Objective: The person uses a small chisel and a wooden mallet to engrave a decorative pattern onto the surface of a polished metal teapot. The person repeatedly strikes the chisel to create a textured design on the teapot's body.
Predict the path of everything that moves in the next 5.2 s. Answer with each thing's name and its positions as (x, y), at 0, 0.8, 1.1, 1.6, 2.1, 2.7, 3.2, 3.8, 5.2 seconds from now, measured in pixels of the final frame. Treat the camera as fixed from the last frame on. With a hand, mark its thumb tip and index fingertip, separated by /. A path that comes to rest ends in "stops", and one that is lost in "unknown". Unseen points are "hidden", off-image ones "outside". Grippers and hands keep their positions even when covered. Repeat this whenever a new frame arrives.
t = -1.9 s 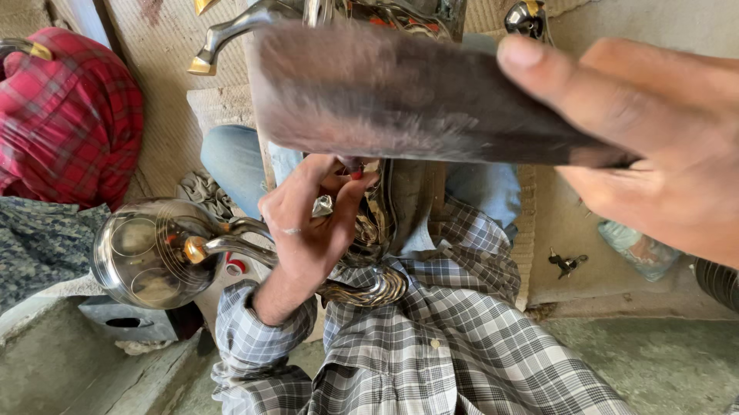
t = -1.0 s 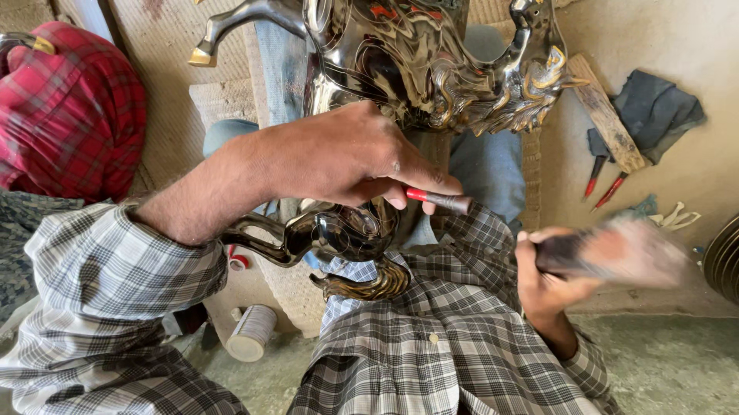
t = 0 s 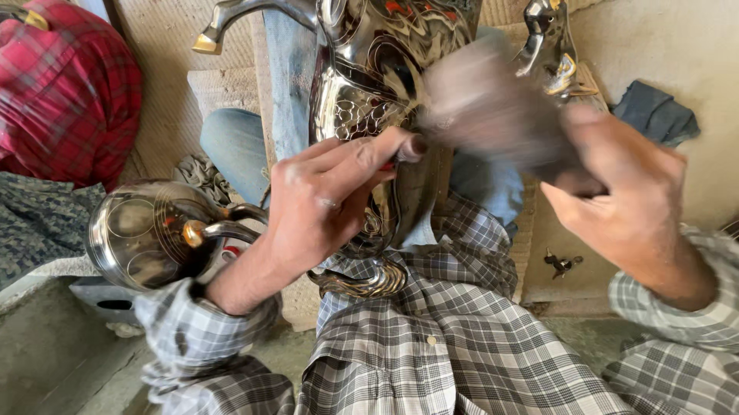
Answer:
small chisel with red band: (402, 156) (327, 150) (330, 157) (381, 143) (435, 167) (440, 201) (405, 149) (323, 134) (440, 161)
dark wooden mallet: (508, 121) (460, 73) (614, 42) (479, 93) (530, 149) (577, 247) (534, 126) (449, 62) (571, 178)
left hand: (379, 162)/(401, 135) (354, 156)/(320, 124) (354, 158)/(327, 139) (377, 154)/(379, 112) (391, 155)/(442, 143) (396, 185)/(450, 189) (362, 148)/(405, 127) (353, 147)/(317, 118) (387, 168)/(454, 142)
right hand: (539, 158)/(550, 112) (583, 112)/(518, 39) (588, 119)/(537, 36) (567, 140)/(537, 54) (531, 184)/(571, 133) (532, 199)/(607, 181) (540, 165)/(573, 116) (562, 106)/(513, 29) (530, 193)/(568, 177)

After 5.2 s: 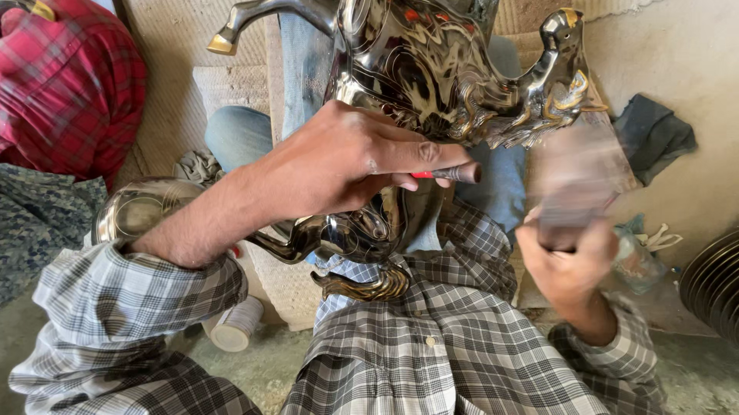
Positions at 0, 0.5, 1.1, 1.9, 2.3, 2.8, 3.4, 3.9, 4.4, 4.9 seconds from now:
small chisel with red band: (446, 174) (450, 160) (450, 209) (357, 117) (339, 142) (368, 138) (412, 138) (405, 137) (358, 136) (420, 142)
dark wooden mallet: (574, 194) (532, 189) (564, 262) (524, 146) (566, 63) (647, 60) (527, 108) (520, 151) (673, 83) (513, 126)
left hand: (392, 178)/(461, 157) (427, 180)/(480, 163) (420, 216)/(471, 213) (374, 133)/(357, 85) (359, 149)/(329, 115) (377, 150)/(375, 113) (382, 155)/(412, 120) (396, 137)/(419, 108) (374, 149)/(354, 113) (398, 147)/(438, 116)
right hand: (532, 206)/(571, 193) (505, 223)/(554, 194) (516, 235)/(563, 238) (538, 188)/(579, 141) (572, 132)/(535, 65) (606, 132)/(600, 81) (571, 166)/(582, 95) (542, 194)/(575, 140) (574, 138)/(571, 76) (562, 180)/(565, 113)

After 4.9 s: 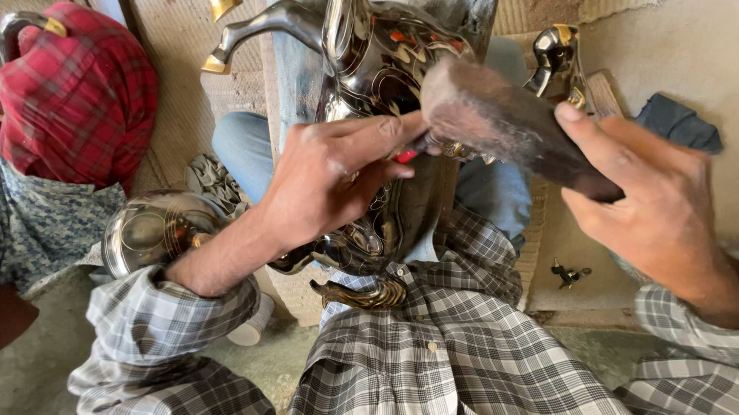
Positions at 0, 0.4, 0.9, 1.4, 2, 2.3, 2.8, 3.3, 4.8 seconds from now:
small chisel with red band: (415, 149) (438, 168) (458, 164) (452, 204) (354, 148) (298, 207) (392, 185) (396, 175) (454, 183)
dark wooden mallet: (514, 129) (533, 170) (539, 188) (540, 223) (656, 257) (591, 241) (594, 194) (575, 198) (523, 192)
left hand: (393, 153)/(430, 123) (397, 184)/(457, 143) (415, 173)/(470, 147) (425, 207)/(488, 192) (353, 164)/(364, 144) (327, 220)/(304, 191) (396, 200)/(395, 166) (402, 176)/(406, 152) (429, 203)/(461, 163)
right hand: (567, 184)/(567, 116) (552, 212)/(572, 188) (521, 222)/(573, 182) (528, 226)/(578, 219) (543, 230)/(599, 221) (499, 223)/(545, 194) (500, 241)/(509, 251) (513, 236)/(526, 233) (523, 232)/(557, 190)

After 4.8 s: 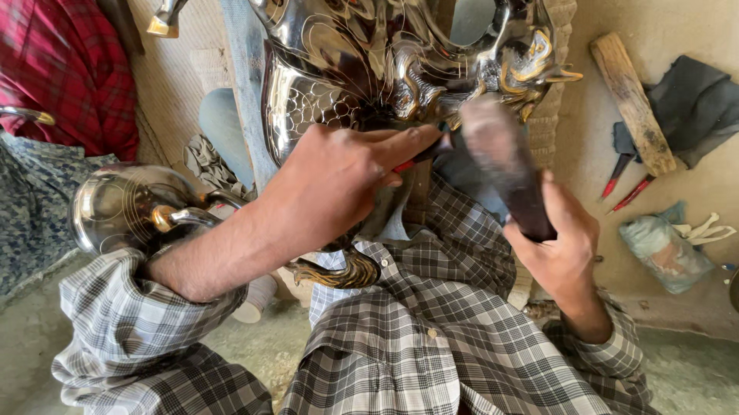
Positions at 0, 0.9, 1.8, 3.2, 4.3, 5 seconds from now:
small chisel with red band: (420, 157) (396, 151) (424, 168) (373, 154) (367, 168) (348, 182)
dark wooden mallet: (508, 167) (517, 131) (523, 170) (549, 179) (465, 144) (505, 81)
left hand: (395, 178)/(427, 134) (377, 162)/(401, 125) (398, 177)/(441, 151) (372, 159)/(375, 130) (358, 179)/(370, 126) (356, 187)/(346, 171)
right hand: (509, 212)/(542, 164) (536, 192)/(571, 128) (490, 223)/(516, 191) (499, 211)/(551, 170) (526, 184)/(505, 133) (547, 161)/(552, 77)

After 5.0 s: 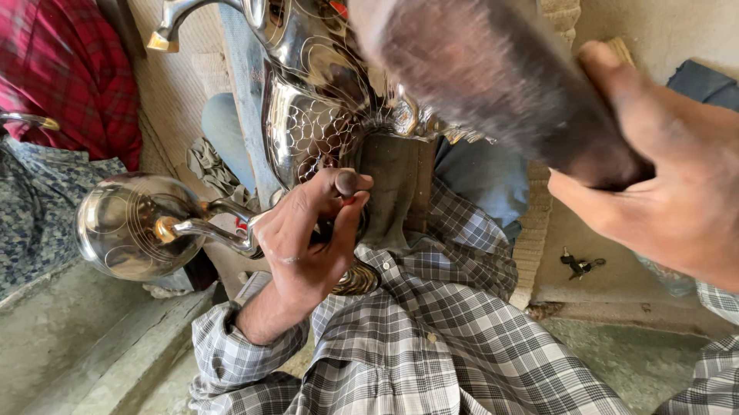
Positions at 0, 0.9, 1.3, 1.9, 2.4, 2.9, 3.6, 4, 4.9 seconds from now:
small chisel with red band: (348, 189) (363, 181) (374, 167) (399, 161) (427, 167) (427, 168) (427, 171) (427, 166) (424, 161)
dark wooden mallet: (508, 86) (489, 126) (549, 100) (499, 154) (524, 177) (455, 215) (527, 201) (525, 198) (506, 201)
left hand: (356, 193)/(345, 178) (366, 186)/(355, 166) (369, 183)/(369, 154) (389, 185)/(401, 136) (397, 186)/(426, 145) (402, 188)/(436, 146) (403, 194)/(397, 175) (406, 189)/(418, 163) (400, 175)/(397, 171)
right hand: (552, 166)/(556, 86) (536, 176)/(549, 131) (552, 168)/(601, 79) (534, 196)/(544, 130) (508, 226)/(549, 166) (477, 249)/(487, 214) (485, 253)/(515, 206) (498, 246)/(534, 193) (481, 249)/(525, 196)

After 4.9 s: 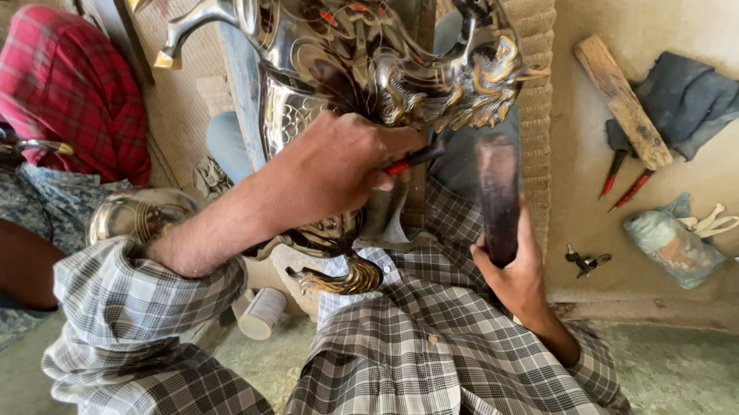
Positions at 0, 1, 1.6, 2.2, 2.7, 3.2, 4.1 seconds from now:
small chisel with red band: (412, 160) (417, 172) (352, 158) (330, 194) (344, 170) (366, 166) (421, 196)
dark wooden mallet: (498, 199) (540, 190) (496, 91) (407, 128) (561, 166) (620, 139) (518, 186)
left hand: (389, 175)/(387, 172) (381, 173)/(398, 174) (344, 178)/(343, 140) (336, 195)/(321, 195) (355, 186)/(339, 149) (366, 188)/(359, 144) (405, 213)/(438, 181)
right hand: (476, 248)/(516, 193) (488, 235)/(538, 189) (504, 152)/(528, 62) (528, 169)/(459, 116) (474, 189)/(494, 179) (532, 187)/(599, 124) (488, 238)/(509, 214)

